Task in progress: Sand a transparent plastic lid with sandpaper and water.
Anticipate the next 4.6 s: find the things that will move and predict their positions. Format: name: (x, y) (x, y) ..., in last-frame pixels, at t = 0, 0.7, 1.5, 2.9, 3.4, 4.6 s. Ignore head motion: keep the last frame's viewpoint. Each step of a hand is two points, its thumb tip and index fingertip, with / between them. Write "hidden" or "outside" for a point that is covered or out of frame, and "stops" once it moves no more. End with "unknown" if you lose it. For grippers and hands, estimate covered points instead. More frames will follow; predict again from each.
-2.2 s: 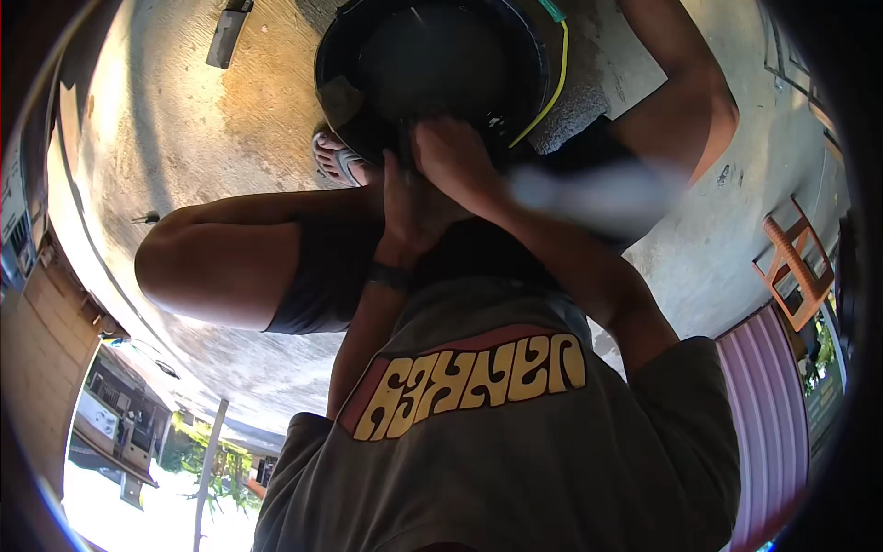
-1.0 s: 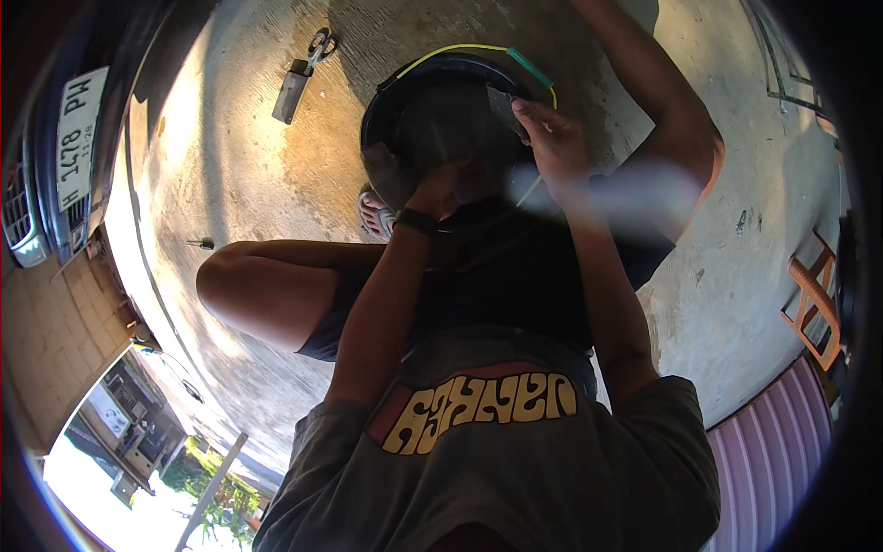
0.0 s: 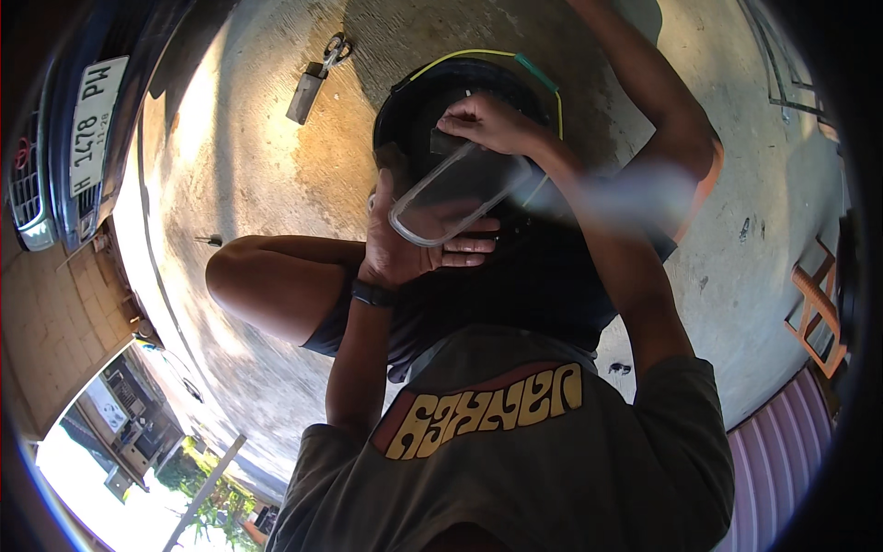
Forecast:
transparent plastic lid: (458, 193) (476, 240) (474, 231) (463, 251) (469, 252) (332, 155)
small dark sandpaper piece: (447, 138) hidden hidden hidden hidden (330, 118)
left hand: (382, 170)/(478, 195) (470, 245)/(502, 234) (446, 229)/(493, 230) (434, 252)/(477, 249) (448, 246)/(488, 245) (268, 196)/(339, 135)
right hand: (439, 124)/(447, 133) (481, 148)/(476, 139) (469, 244)/(459, 230) (464, 262)/(450, 249) (471, 243)/(455, 228) (358, 186)/(324, 159)

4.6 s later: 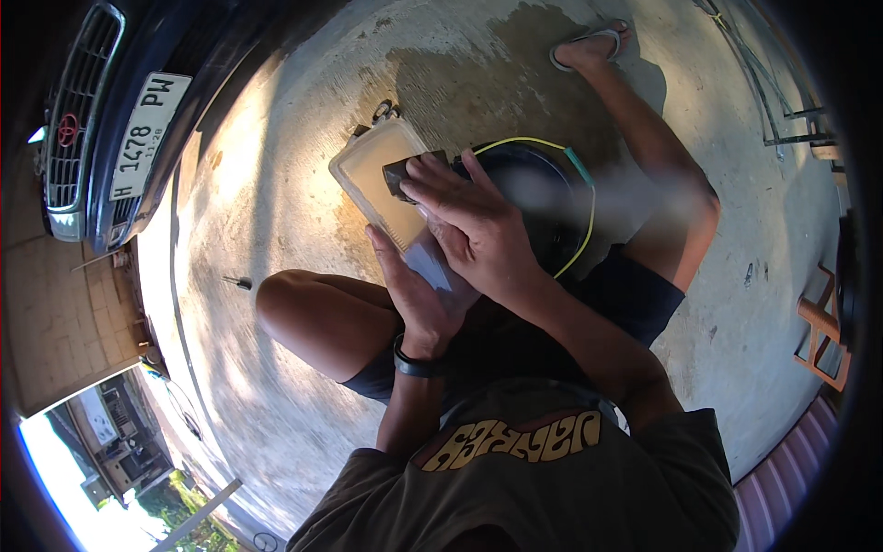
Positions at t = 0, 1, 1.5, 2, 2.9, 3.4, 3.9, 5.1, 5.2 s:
transparent plastic lid: (403, 210) (386, 199) (398, 198) (384, 179) (380, 179) (403, 162) (364, 179) (348, 190) (329, 186)
small dark sandpaper piece: (414, 175) (433, 206) (423, 182) (479, 180) (526, 185) (369, 140) (347, 166) (334, 146) (357, 211)
left hand: (342, 236)/(408, 193) (336, 218)/(407, 172) (343, 214)/(419, 177) (299, 203)/(391, 121) (279, 144)/(336, 95) (305, 145)/(364, 92) (280, 156)/(332, 100) (252, 164)/(284, 106) (248, 167)/(284, 107)
right hand: (430, 238)/(406, 210) (450, 217)/(424, 194) (443, 229)/(419, 205) (466, 199)/(470, 169) (514, 198)/(511, 179) (377, 274)/(381, 163) (356, 261)/(357, 152) (358, 202)/(334, 172) (369, 226)/(348, 201)

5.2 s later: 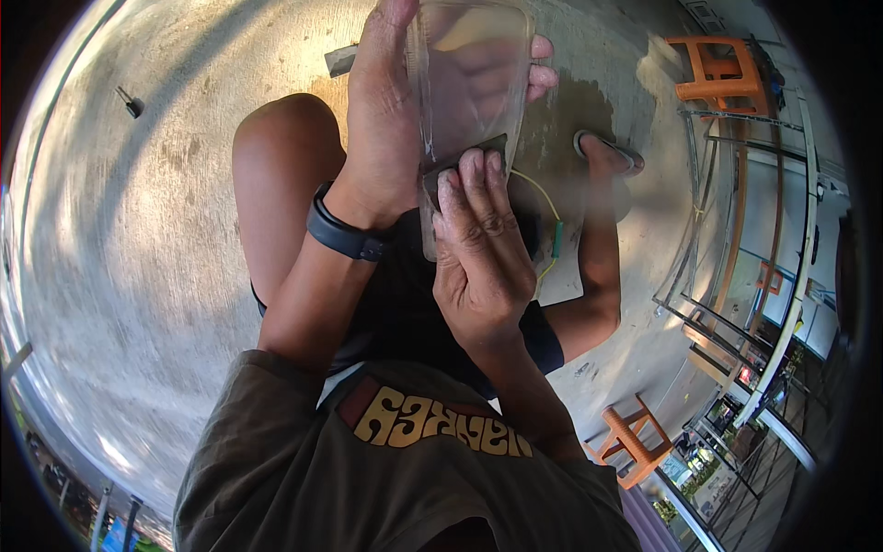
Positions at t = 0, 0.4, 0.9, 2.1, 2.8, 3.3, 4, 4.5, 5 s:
transparent plastic lid: (469, 117) (507, 151) (470, 119) (462, 154) (451, 122) (489, 119) (471, 124) (447, 124) (409, 120)
small dark sandpaper piece: (464, 168) (528, 115) (465, 162) (508, 107) (462, 176) (488, 138) (467, 182) (457, 196) (462, 196)
left hand: outside/(526, 4) (407, 7)/(525, 7) outside/(512, 22) (480, 108)/outside outside outside outside outside outside
right hand: (459, 193)/(468, 152) (485, 165)/(497, 129) (456, 179)/(462, 145) (484, 154)/(494, 120) (463, 192)/(467, 164) (470, 183)/(475, 154) (455, 217)/(452, 192) (443, 227)/(441, 199) (464, 213)/(466, 189)

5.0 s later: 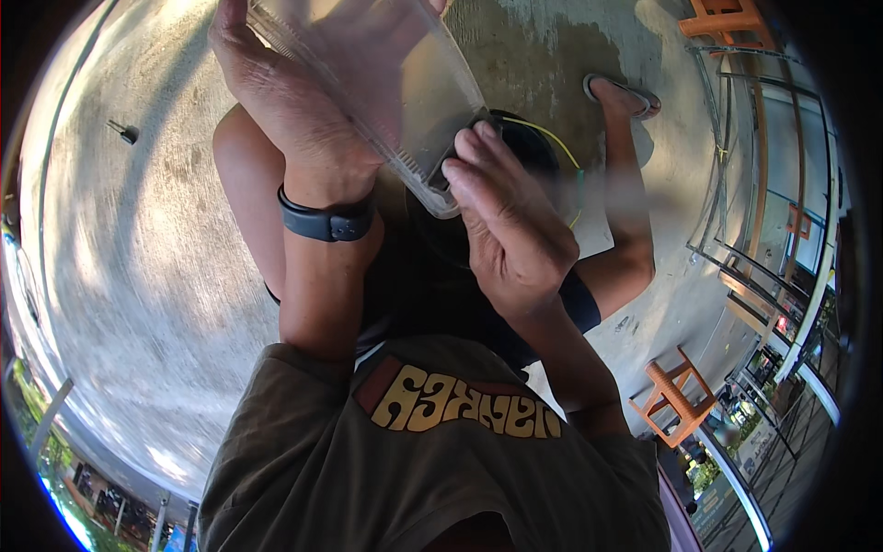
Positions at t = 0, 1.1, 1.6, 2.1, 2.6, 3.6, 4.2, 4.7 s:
transparent plastic lid: (389, 83) (407, 88) (370, 76) (429, 96) (447, 91) (464, 101) (440, 91) (450, 94)
small dark sandpaper piece: (459, 152) (494, 112) (446, 58) (491, 160) (515, 139) (550, 68) (504, 147) (505, 109)
left hand: outside (229, 14)/outside outside (277, 7)/outside (317, 30)/(526, 17) (440, 2)/(449, 12) outside outside
right hand: (465, 170)/(462, 143) (485, 159)/(483, 133) (390, 166)/(399, 126) (430, 231)/(434, 186) (437, 190)/(449, 143) (486, 155)/(517, 110) (463, 184)/(482, 142) (482, 182)/(492, 150)

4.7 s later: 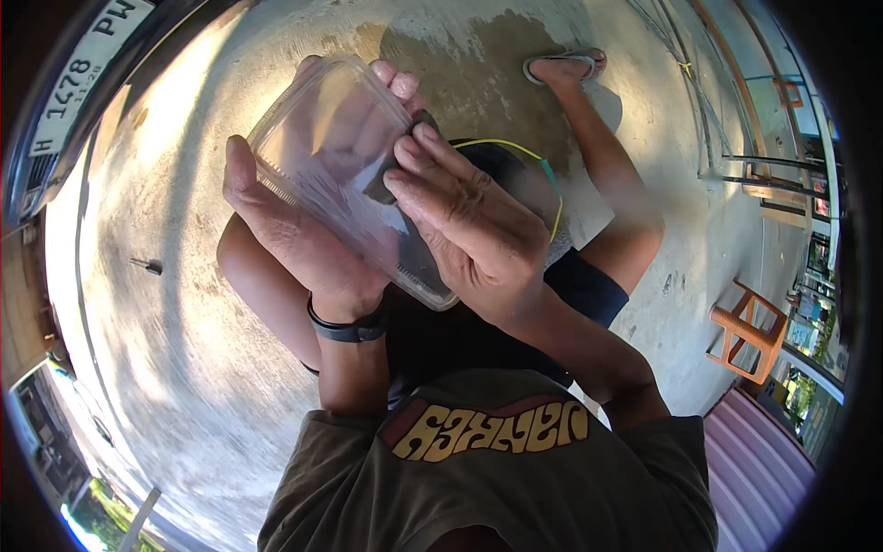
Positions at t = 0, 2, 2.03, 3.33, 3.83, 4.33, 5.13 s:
transparent plastic lid: (356, 172) (333, 172) (312, 173) (455, 151) (479, 113) (466, 122) (422, 139)
small dark sandpaper piece: (400, 163) (359, 164) (372, 204) (469, 106) (481, 171) (481, 193) (492, 204)
left hand: (209, 164)/(305, 77) (219, 169)/(290, 93) (192, 181)/(254, 96) (372, 58)/(435, 42) (404, 13)/(481, 8) (393, 28)/(481, 7) (274, 118)/outside
right hand: (414, 229)/(401, 204) (357, 244)/(338, 205) (365, 268)/(349, 234) (439, 162)/(432, 138) (466, 183)/(464, 165) (478, 202)/(479, 182) (470, 240)/(484, 211)

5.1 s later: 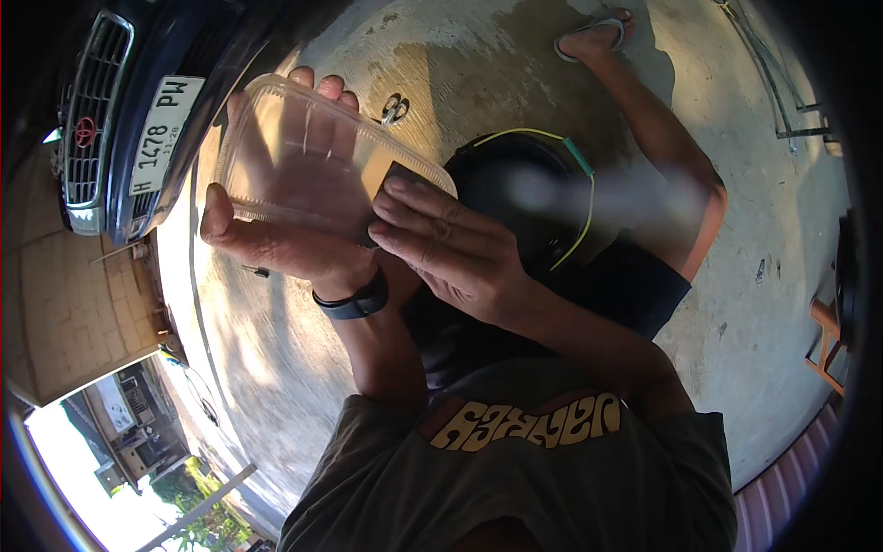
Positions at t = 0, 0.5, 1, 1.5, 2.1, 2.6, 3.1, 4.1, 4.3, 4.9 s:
transparent plastic lid: (328, 166) (351, 168) (352, 128) (493, 196) (483, 183) (456, 134) (437, 146) (256, 73) (328, 87) (380, 117)
small dark sandpaper piece: (404, 196) (354, 147) (506, 200) (545, 173) (538, 166) (506, 181) (506, 197) (519, 203) (520, 163) (332, 64)
left hand: (228, 189)/(286, 78) (229, 206)/(271, 96) (256, 112)/(325, 45) (490, 169)/(492, 154) (481, 182)/(483, 172) (439, 145)/(449, 127) (385, 125)/(452, 112) (138, 104)/outside (199, 80)/outside (308, 90)/(356, 48)
right hand: (399, 228)/(383, 204) (358, 234)/(339, 203) (521, 180)/(510, 179) (561, 159)/(551, 151) (548, 154)/(540, 145) (491, 182)/(486, 164) (502, 196)/(498, 182) (513, 201)/(512, 195) (524, 168)/(517, 161) (347, 123)/(323, 77)

